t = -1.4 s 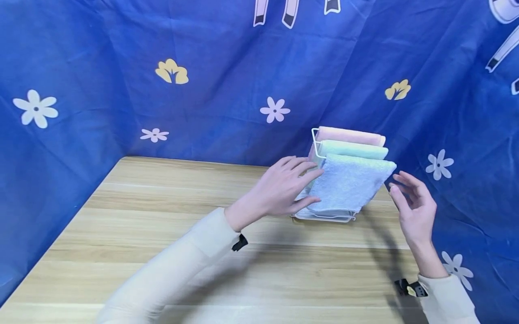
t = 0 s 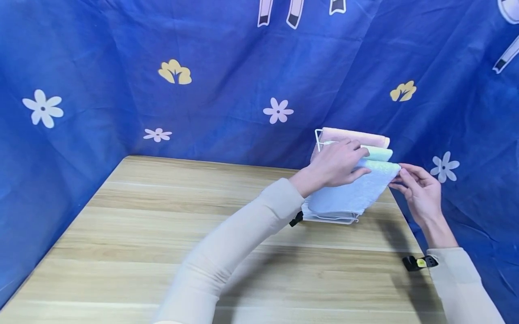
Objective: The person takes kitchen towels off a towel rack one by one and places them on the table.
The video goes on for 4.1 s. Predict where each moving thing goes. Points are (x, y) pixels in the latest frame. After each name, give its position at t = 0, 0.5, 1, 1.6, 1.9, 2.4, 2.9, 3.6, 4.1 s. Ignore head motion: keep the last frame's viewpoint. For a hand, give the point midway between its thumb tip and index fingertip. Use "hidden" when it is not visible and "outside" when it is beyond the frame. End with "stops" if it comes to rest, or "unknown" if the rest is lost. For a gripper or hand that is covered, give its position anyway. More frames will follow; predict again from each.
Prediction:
light blue towel: (351, 188) (351, 187) (352, 187) (350, 186) (350, 183) (351, 175) (353, 167) (353, 153) (351, 145)
left hand: (356, 164) (356, 165) (355, 165) (352, 163) (351, 160) (352, 150) (349, 141) (342, 123) (334, 112)

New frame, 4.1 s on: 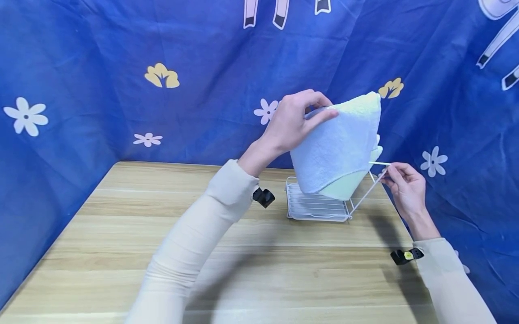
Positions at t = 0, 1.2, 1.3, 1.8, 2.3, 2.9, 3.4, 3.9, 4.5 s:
light blue towel: (336, 144) (285, 144) (279, 147) (254, 157) (245, 179) (247, 203) (250, 218) (252, 231) (251, 221)
left hand: (322, 111) (271, 110) (265, 112) (244, 127) (238, 153) (241, 181) (245, 197) (247, 208) (246, 193)

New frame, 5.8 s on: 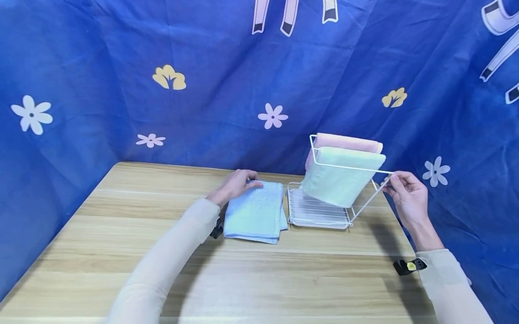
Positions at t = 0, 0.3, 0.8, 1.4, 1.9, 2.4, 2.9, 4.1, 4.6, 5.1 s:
light blue towel: (255, 212) (254, 211) (267, 221) stops
left hand: (248, 186) (248, 186) (244, 185) (249, 180) (272, 171) (294, 156) (323, 149) (339, 154) stops

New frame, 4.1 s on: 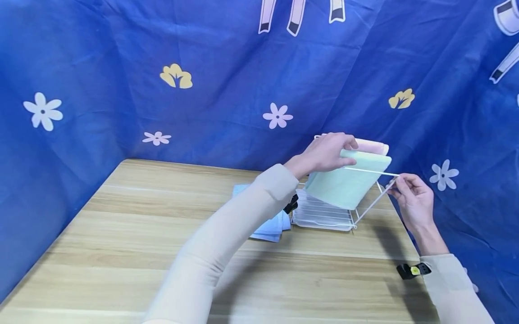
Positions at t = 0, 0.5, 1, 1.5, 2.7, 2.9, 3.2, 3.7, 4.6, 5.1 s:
light green towel: (346, 179) (346, 179) (347, 180) (345, 179) (347, 170) (347, 168) (350, 165) (352, 159) (352, 145) (347, 134)
left hand: (344, 155) (343, 154) (342, 154) (342, 153) (341, 143) (340, 141) (340, 137) (336, 128) (328, 115) (318, 106)

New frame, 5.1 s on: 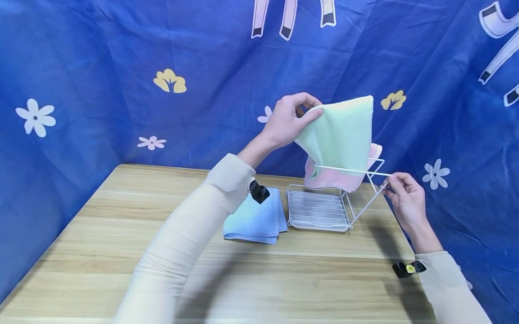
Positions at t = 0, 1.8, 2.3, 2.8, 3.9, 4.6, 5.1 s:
light green towel: (339, 136) (291, 129) (268, 142) (247, 161) (201, 193) (185, 212) (175, 229)
left hand: (310, 108) (267, 88) (249, 105) (229, 127) (182, 166) (161, 187) (152, 203)

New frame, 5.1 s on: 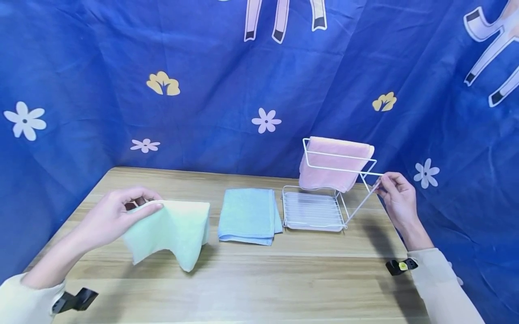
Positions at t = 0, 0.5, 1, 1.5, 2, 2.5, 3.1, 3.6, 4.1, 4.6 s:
light green towel: (169, 230) (173, 236) (181, 226) (181, 216) stops
left hand: (146, 205) (149, 210) (161, 197) (166, 188) (171, 185) (175, 185) (175, 185) (191, 174) (229, 169) (265, 154)

